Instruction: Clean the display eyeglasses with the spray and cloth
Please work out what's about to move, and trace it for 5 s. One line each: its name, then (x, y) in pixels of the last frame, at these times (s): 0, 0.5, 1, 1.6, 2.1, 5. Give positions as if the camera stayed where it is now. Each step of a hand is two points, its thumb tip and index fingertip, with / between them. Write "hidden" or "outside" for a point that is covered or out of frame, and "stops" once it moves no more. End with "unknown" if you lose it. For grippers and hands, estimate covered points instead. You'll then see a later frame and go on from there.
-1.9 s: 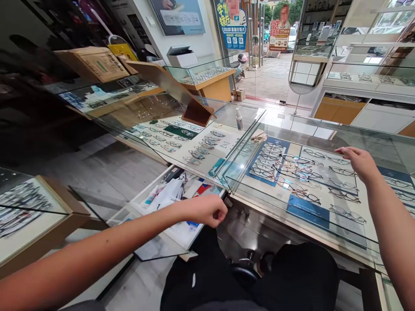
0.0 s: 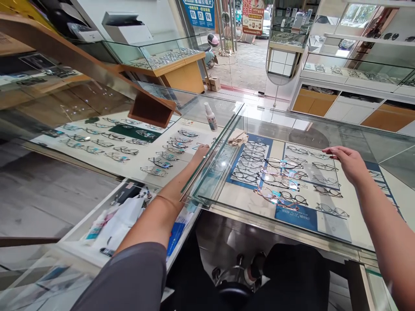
thin metal-frame eyeglasses: hidden (179, 185) (137, 240) (286, 147) (294, 152) (290, 160)
right hand: (330, 149)/(325, 152) (323, 145)/(321, 150) (322, 145)/(318, 148) (320, 145)/(317, 149) (318, 146)/(313, 150) (328, 153)/(324, 157)

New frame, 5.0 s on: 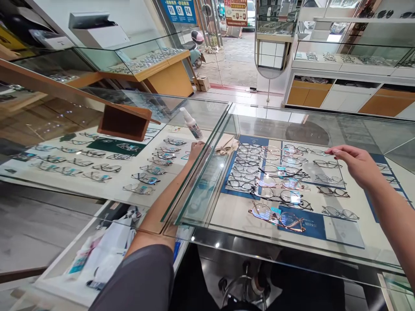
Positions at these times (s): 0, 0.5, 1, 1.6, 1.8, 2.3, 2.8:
dark round-frame eyeglasses: hidden (188, 174) (154, 235) (264, 140) (282, 132) (280, 137) (279, 137)
right hand: (331, 150)/(327, 154) (326, 147)/(321, 152) (324, 145)/(318, 149) (320, 145)/(316, 150) stops

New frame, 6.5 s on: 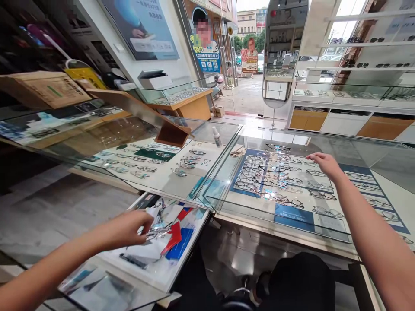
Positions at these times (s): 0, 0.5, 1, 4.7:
dark thin-rimmed eyeglasses: (159, 232) (257, 153) (279, 133) (277, 140)
left hand: (137, 237)/(141, 237) (242, 154)/(240, 152) (275, 137)/(273, 136) (172, 195)/(169, 196)

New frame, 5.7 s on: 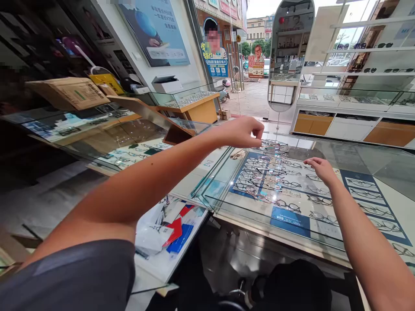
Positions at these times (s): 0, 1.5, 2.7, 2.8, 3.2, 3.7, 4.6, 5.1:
light wire-frame eyeglasses: (267, 145) (242, 186) (245, 185) stops
left hand: (257, 143)/(254, 143) (226, 182)/(226, 183) (230, 174)/(231, 176) (230, 174)/(231, 176) (229, 175)/(230, 177) (230, 175)/(229, 176) (236, 167)/(235, 168) (248, 145)/(246, 141)

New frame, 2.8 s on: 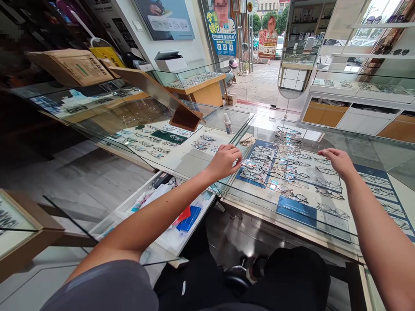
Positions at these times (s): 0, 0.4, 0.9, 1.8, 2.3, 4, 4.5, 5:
dark thin-rimmed eyeglasses: (289, 132) (289, 132) (289, 132) (289, 132) (289, 132) (246, 158) (250, 162) (253, 157)
left hand: (238, 161)/(239, 163) (237, 162)/(238, 164) (238, 162)/(237, 163) (245, 154)/(244, 155) (257, 132)/(255, 128) (237, 158)/(237, 163) (237, 165)/(237, 168) (235, 157)/(240, 159)

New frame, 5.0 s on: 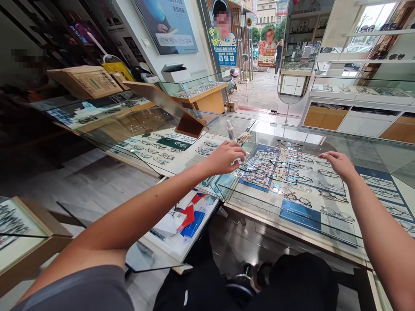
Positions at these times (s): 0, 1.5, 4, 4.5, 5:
left hand: (238, 162)/(243, 164) (247, 156)/(246, 159) (199, 160)/(200, 158) (200, 153)/(203, 155) (202, 156)/(202, 157)

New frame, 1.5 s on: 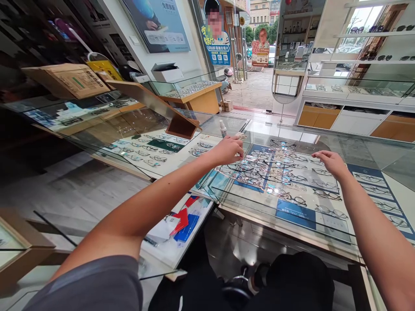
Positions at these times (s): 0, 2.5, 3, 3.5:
left hand: (241, 157)/(241, 159) (193, 162)/(193, 160) (194, 155)/(197, 156) (195, 157)/(196, 159)

